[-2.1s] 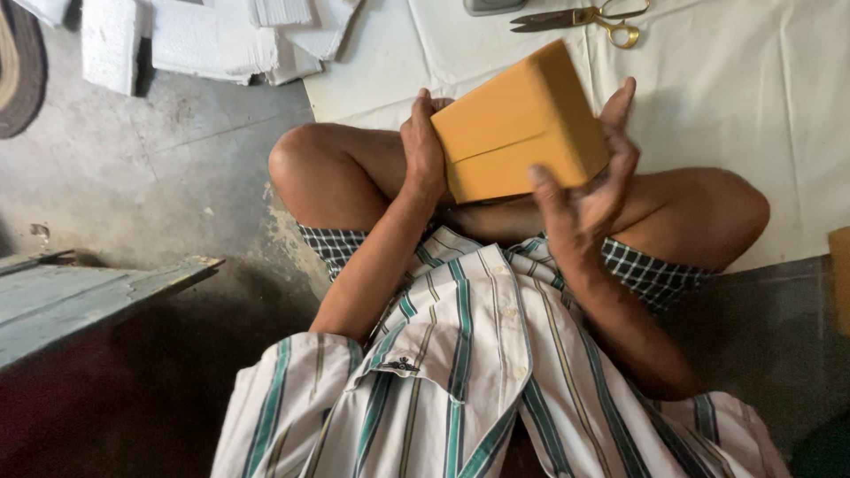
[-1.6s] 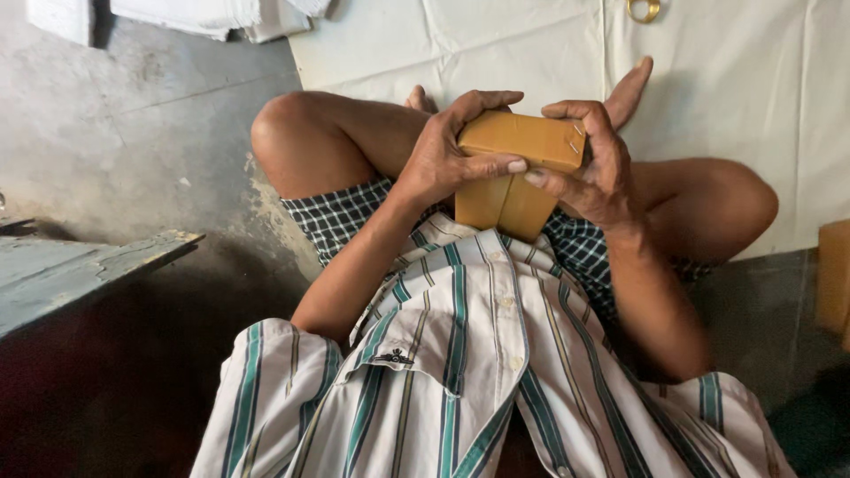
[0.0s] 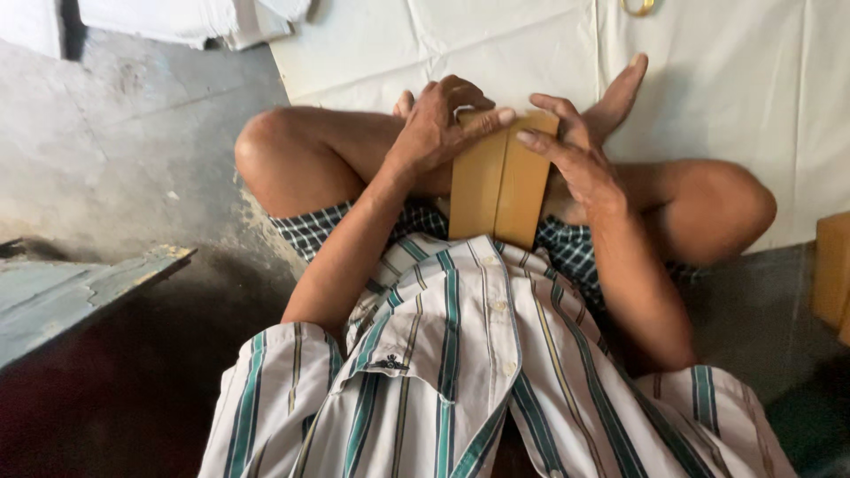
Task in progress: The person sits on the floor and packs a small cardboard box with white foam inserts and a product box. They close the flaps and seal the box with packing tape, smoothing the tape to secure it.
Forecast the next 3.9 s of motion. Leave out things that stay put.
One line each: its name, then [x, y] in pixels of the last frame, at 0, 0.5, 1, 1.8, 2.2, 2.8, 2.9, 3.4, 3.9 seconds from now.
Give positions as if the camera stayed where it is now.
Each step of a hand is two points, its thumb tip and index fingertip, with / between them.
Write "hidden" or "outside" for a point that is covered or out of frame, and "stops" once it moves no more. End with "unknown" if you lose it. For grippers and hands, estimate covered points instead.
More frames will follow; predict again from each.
closed brown cardboard box: [502, 177] [491, 184] [491, 184] [491, 184] [491, 184] [491, 184] [491, 184] [507, 165] [515, 162]
strip of brown packing tape: hidden hidden hidden outside outside [509, 19] [519, 41] [511, 97] [517, 90]
left hand: [496, 135]/[487, 99] [447, 6]/outside [446, 7]/outside outside outside [501, 10]/outside [502, 45]/[500, 14] [484, 109]/[480, 68] [493, 105]/[487, 63]

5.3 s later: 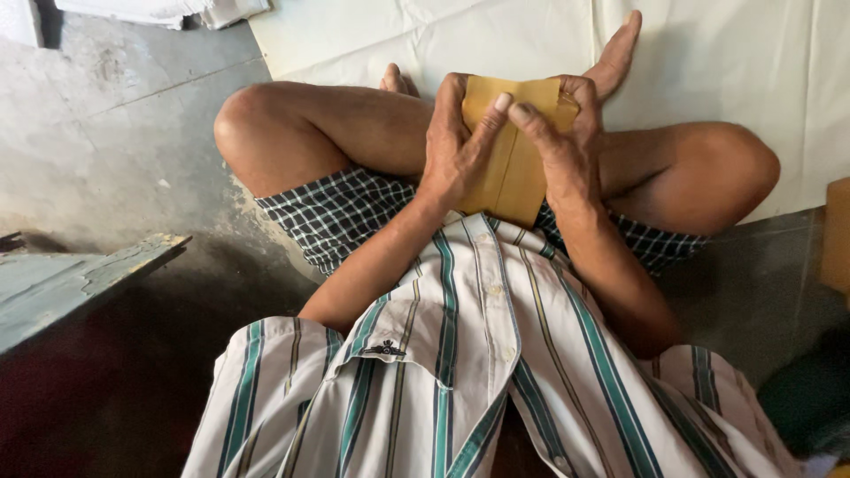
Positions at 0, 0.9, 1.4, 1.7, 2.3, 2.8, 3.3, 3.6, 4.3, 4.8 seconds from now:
closed brown cardboard box: [513, 149] [509, 157] [519, 168] [516, 173] [516, 172] [520, 166] [507, 148] [506, 149] [498, 148] [496, 143]
strip of brown packing tape: [515, 96] [507, 122] [513, 143] [517, 157] [516, 160] [520, 149] [514, 108] [511, 107] [505, 105] [501, 101]
left hand: [501, 102]/[478, 97] [461, 102]/[472, 99] [468, 137]/[478, 98] [499, 174]/[480, 109] [464, 130]/[490, 132] [480, 154]/[484, 121] [443, 115]/[475, 95] [465, 115]/[472, 92] [457, 98]/[461, 96] [446, 93]/[457, 102]
right hand: [522, 109]/[548, 87] [549, 119]/[551, 118] [535, 139]/[557, 134] [560, 131]/[566, 137] [556, 140]/[563, 142] [573, 127]/[562, 131] [558, 137]/[551, 106] [554, 136]/[548, 104] [530, 130]/[535, 106] [528, 137]/[559, 98]

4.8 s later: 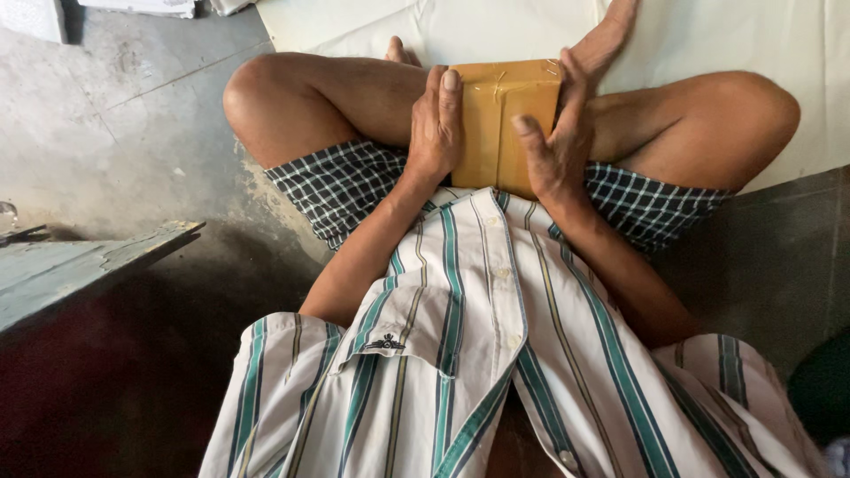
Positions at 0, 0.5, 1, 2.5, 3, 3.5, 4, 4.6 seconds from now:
closed brown cardboard box: [502, 125] [500, 131] [527, 94] [535, 105] [504, 107] [488, 101] [469, 135] [507, 104]
strip of brown packing tape: [503, 80] [501, 88] [524, 96] [533, 93] hidden hidden hidden hidden
left hand: [445, 75]/[459, 84] [449, 89]/[457, 88] [486, 143]/[463, 69] [502, 99]/[481, 82] [469, 85]/[477, 83] [421, 18]/[413, 2] [529, 85]/[466, 53] [435, 50]/[425, 64]
right hand: [532, 117]/[566, 73] [524, 93]/[550, 65] [577, 68]/[591, 23] [535, 87]/[558, 77] [529, 78]/[537, 67] [507, 130]/[524, 74] [511, 142]/[509, 110] [614, 63]/[605, 16]

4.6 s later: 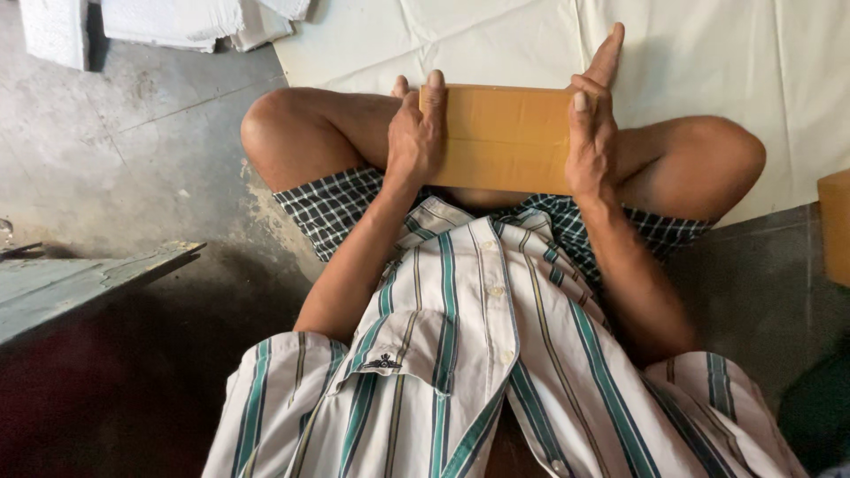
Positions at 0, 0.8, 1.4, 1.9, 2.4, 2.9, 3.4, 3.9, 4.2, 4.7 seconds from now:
closed brown cardboard box: [502, 138] [503, 150] [515, 149] [512, 158] outside outside outside stops
open brown cardboard box: hidden hidden hidden hidden hidden hidden hidden outside outside [568, 52]
left hand: [436, 86]/[426, 98] [433, 110]/[433, 102] [435, 107]/[436, 97] [439, 107]/[442, 96] [470, 127]/[462, 105] [473, 129]/[458, 117] [474, 124]/[459, 121] [478, 132]/[460, 127] [489, 127]/[469, 123] [460, 22]/[470, 28]
right hand: [597, 104]/[588, 63] [533, 88]/[574, 55] [566, 87]/[569, 93] [562, 127]/[570, 112] outside [849, 177]/[828, 171] outside outside outside [590, 138]/[581, 118]

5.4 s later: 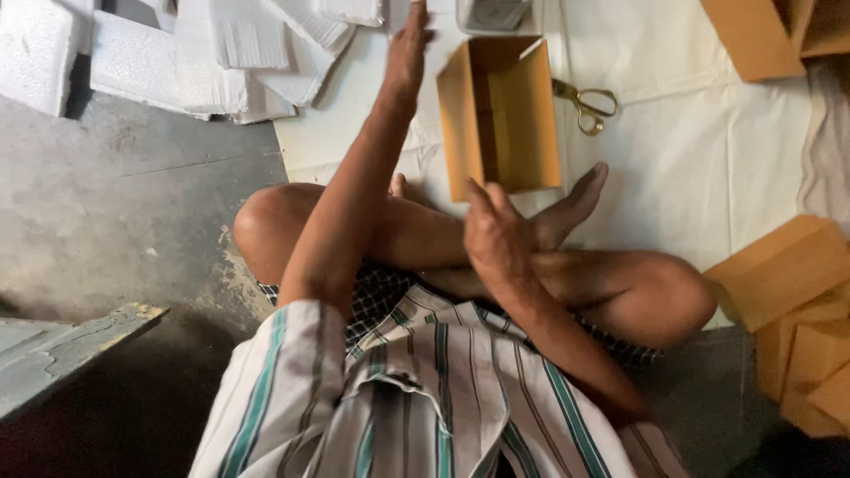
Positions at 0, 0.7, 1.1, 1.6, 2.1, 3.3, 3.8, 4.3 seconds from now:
open brown cardboard box: [502, 117] [477, 94] [508, 92] [505, 90] [477, 89] stops
brass-handled scissors: [571, 94] [567, 74] [647, 62] [629, 95] stops
ribbed white foam piece: [250, 32] [250, 32] [250, 32] [250, 32] [250, 32] [294, 23] [175, 25] [212, 38]
left hand: [415, 2]/[429, 10] [440, 116]/[431, 117] [466, 120]/[442, 79] [458, 121]/[433, 68] [442, 107]/[442, 75] [246, 29]/[244, 41] [114, 4]/[127, 20] [164, 26]/[133, 35]
right hand: [473, 199]/[467, 174] [587, 82]/[588, 79] [612, 88]/[625, 64] [531, 112]/[552, 82] [533, 112]/[568, 70] [547, 118]/[548, 105] stops

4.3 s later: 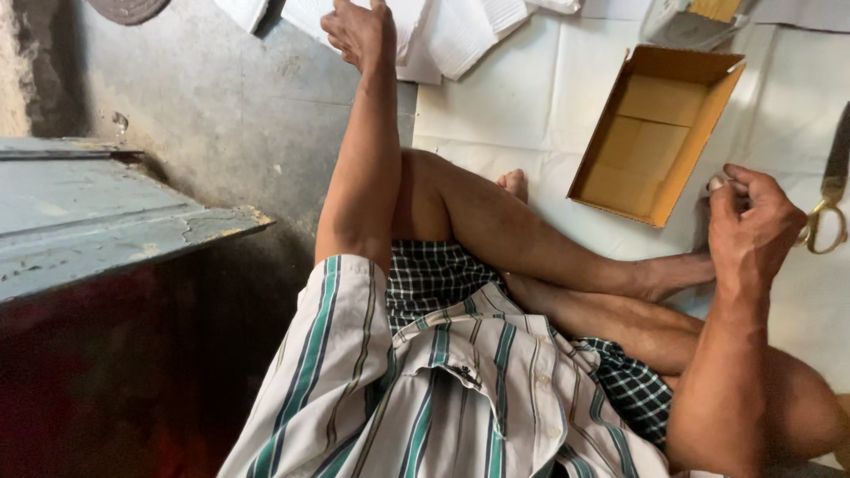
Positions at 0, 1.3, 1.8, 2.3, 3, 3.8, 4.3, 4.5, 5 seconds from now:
open brown cardboard box: [653, 135] [653, 135] [653, 135] [653, 135] [633, 152] [634, 152] [617, 143] [616, 147] [588, 200]
ribbed white foam piece: [401, 19] hidden [379, 27] [379, 27] [379, 27] [379, 27] [379, 27] [379, 27] hidden
flat white foam insert: hidden hidden hidden outside [665, 136] [636, 148] [620, 141] [619, 152] [619, 152]
left hand: outside/[349, 1] outside outside outside [668, 215]/[659, 128] [624, 166]/[658, 131] [621, 189]/[642, 144] [657, 105]/[654, 93] outside
right hand: [724, 193]/[729, 178] [728, 153]/[736, 145] [710, 165]/[718, 157] [696, 173]/[706, 164] [647, 207]/[679, 160] [648, 214]/[676, 191] [636, 203]/[667, 177] [633, 202]/[662, 172] [617, 222]/[641, 209]

